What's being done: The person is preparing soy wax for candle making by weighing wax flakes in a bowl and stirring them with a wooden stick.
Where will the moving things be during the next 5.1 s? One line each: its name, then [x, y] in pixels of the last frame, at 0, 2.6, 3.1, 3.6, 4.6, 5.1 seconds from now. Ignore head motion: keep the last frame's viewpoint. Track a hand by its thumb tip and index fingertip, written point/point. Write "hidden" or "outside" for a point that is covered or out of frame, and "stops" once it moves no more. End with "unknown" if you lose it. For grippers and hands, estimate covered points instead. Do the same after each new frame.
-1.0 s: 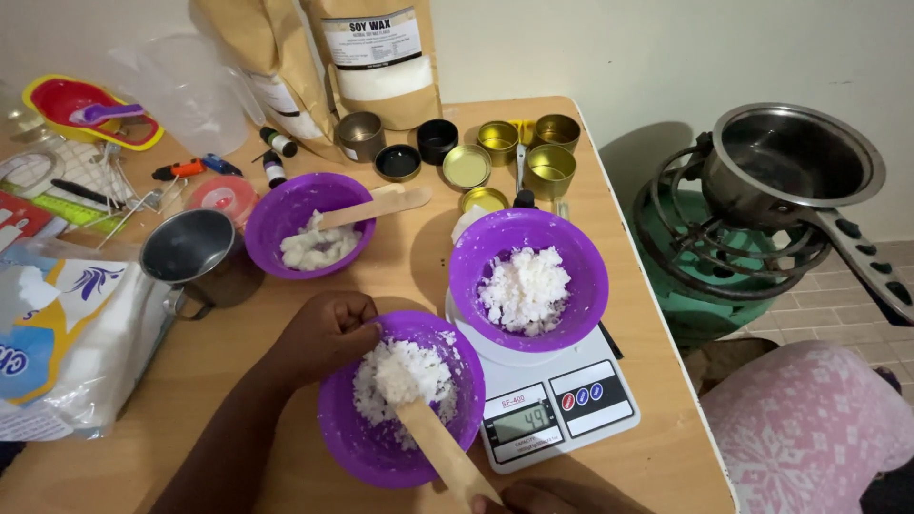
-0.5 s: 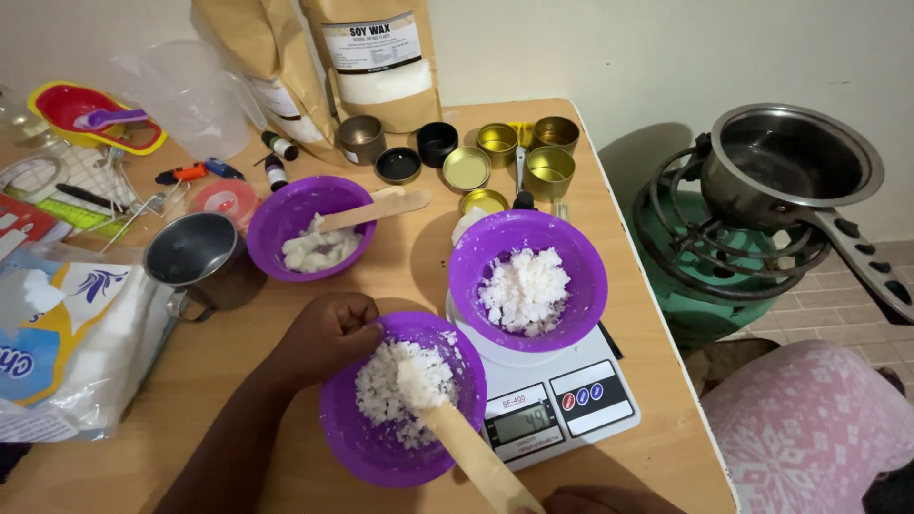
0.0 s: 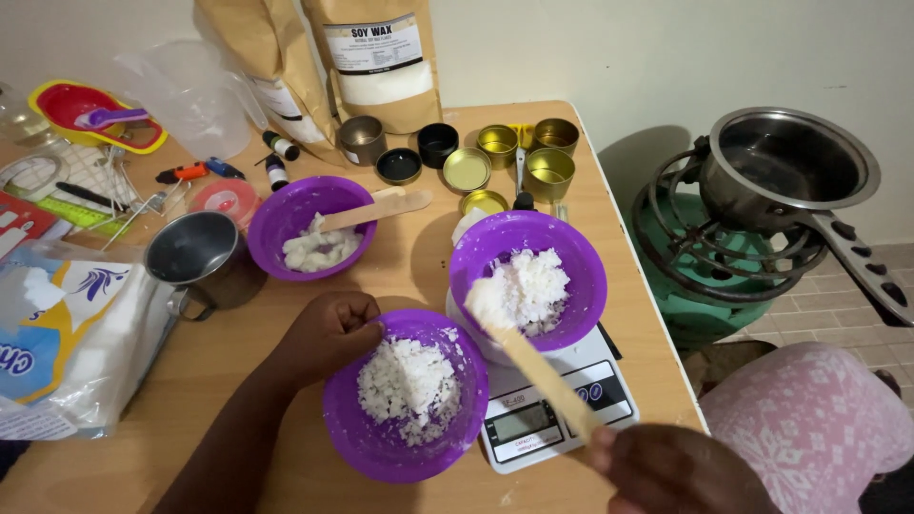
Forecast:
wooden stick: [550, 383] [439, 442] [486, 429] [513, 421] [642, 360] [463, 470]
right hand: [616, 484]/[615, 462] outside/[461, 480] unknown

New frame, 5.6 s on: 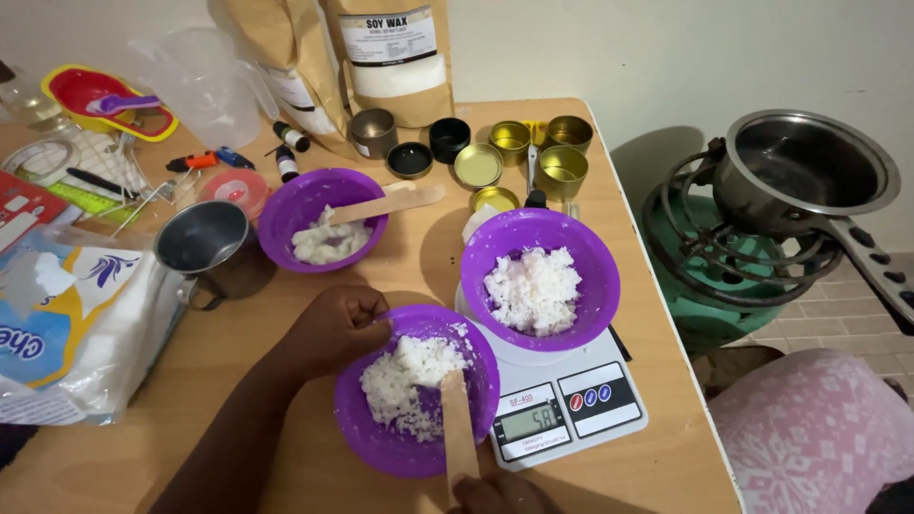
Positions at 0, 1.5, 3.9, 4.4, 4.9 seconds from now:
wooden stick: [460, 435] [555, 390] hidden hidden [566, 414]
right hand: [454, 503]/[471, 513] [629, 494]/[629, 463] unknown

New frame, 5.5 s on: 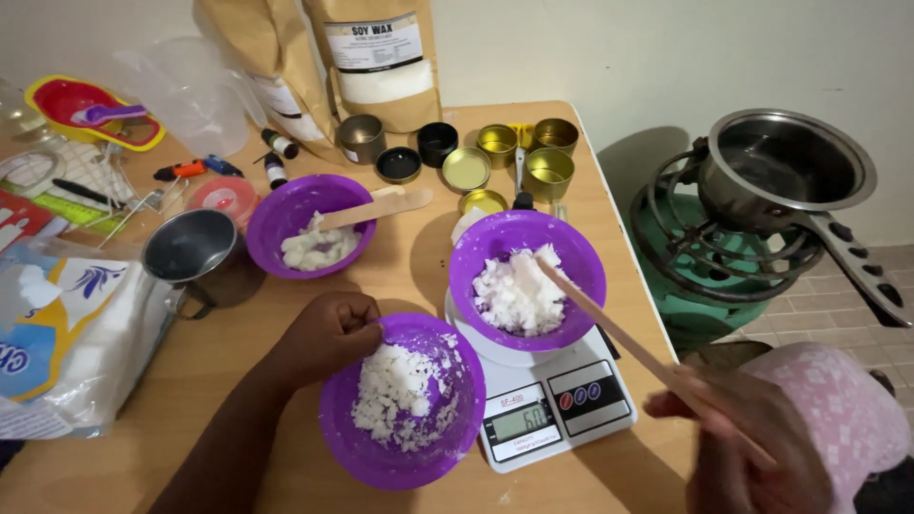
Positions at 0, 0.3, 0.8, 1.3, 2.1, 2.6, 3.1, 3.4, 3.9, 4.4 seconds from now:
wooden stick: [646, 358] [617, 369] [422, 473] [466, 429] [458, 457] [453, 477] [440, 431] [445, 436] [462, 455] [596, 364]
right hand: [730, 410]/[692, 381] [714, 482]/[687, 434] [466, 494]/[458, 484] [527, 509]/[496, 471] unknown

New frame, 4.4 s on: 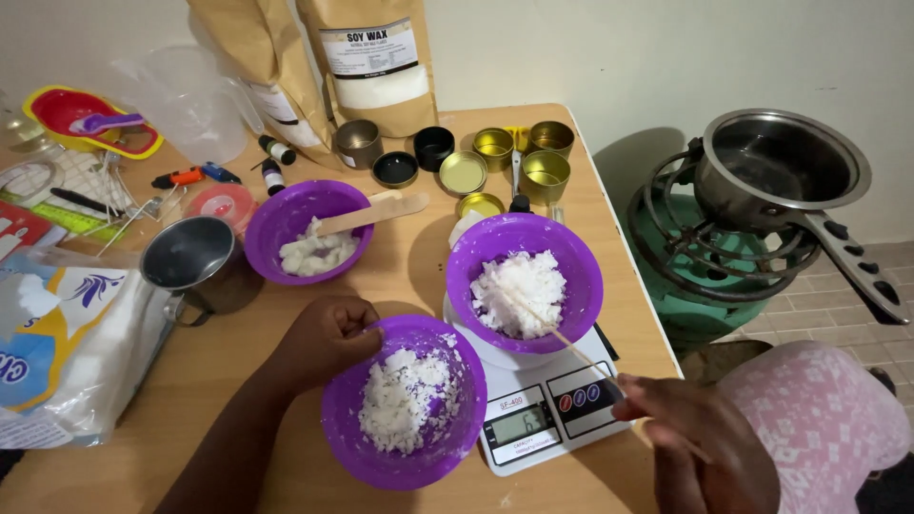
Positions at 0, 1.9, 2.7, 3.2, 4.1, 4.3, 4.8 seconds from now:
wooden stick: [593, 366] [441, 457] [618, 362] [437, 478] [446, 428] [455, 435] [548, 369]
right hand: [657, 433]/[638, 391] outside [698, 418]/[667, 387] outside/[479, 507] [484, 498]/[461, 489] outside/[485, 480] [620, 485]/[606, 455]

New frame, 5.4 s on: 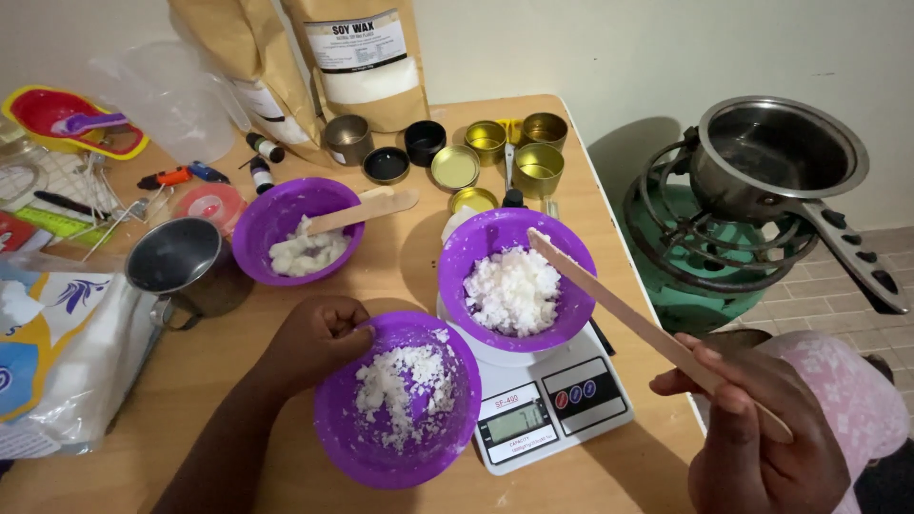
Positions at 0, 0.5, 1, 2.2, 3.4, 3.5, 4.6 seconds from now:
wooden stick: [650, 333] [619, 365] [425, 457] [530, 378] [624, 350] [609, 351] [395, 459]
right hand: [740, 377]/[705, 350] [715, 440]/[691, 415] outside/[462, 485] [610, 485]/[604, 452] [708, 417]/[676, 379] [681, 412]/[655, 372] [405, 486]/[389, 464]

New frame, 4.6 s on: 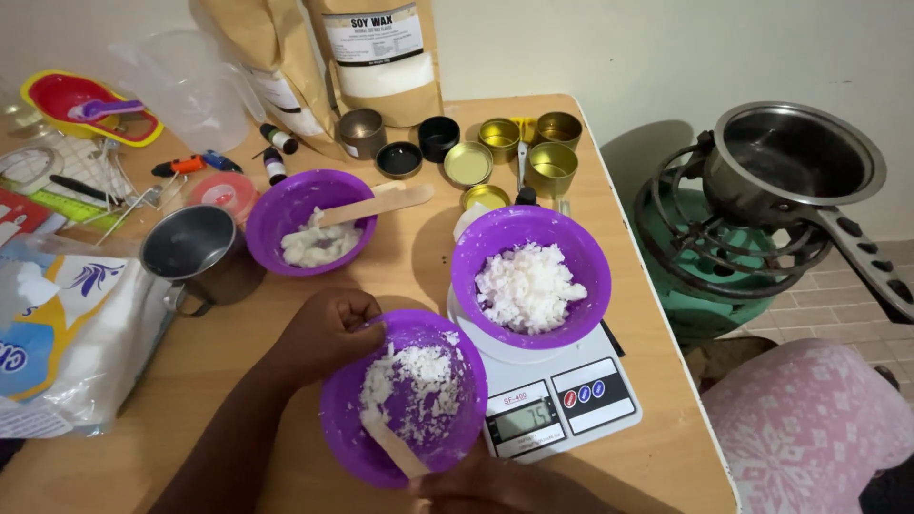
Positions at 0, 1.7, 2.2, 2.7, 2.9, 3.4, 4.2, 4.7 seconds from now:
wooden stick: [401, 454] [441, 442] [462, 438] [501, 431] [560, 375] [664, 343] [686, 355] [727, 318]
right hand: [412, 482]/[395, 460] [505, 447]/[493, 429] unknown

